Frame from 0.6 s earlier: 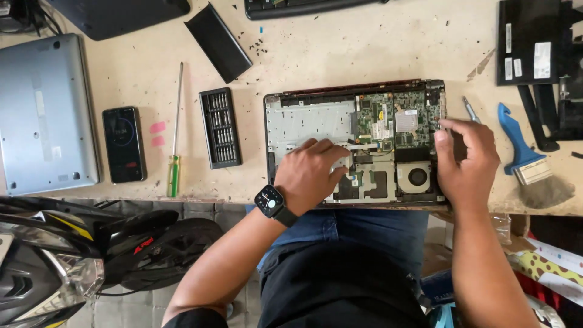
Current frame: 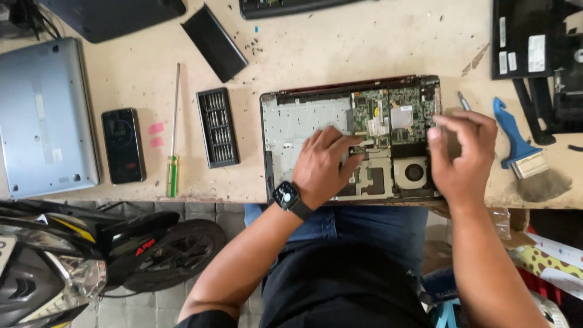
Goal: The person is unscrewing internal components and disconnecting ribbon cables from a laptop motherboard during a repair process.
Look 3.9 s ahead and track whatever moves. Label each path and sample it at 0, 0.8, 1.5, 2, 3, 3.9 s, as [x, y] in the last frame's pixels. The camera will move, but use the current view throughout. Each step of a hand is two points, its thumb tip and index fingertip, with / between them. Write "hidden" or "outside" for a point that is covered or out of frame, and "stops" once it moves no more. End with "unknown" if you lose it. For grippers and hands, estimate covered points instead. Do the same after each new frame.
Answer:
left hand: [361, 154]/[358, 141] [348, 151]/[351, 136] [345, 149]/[350, 134] [347, 151]/[347, 139] [356, 151]/[351, 144] [367, 145]/[366, 144]
right hand: [433, 130]/[437, 120] [393, 135]/[376, 145] [387, 124]/[386, 143] [392, 153]/[392, 139] [422, 150]/[427, 143] [421, 147]/[425, 143]

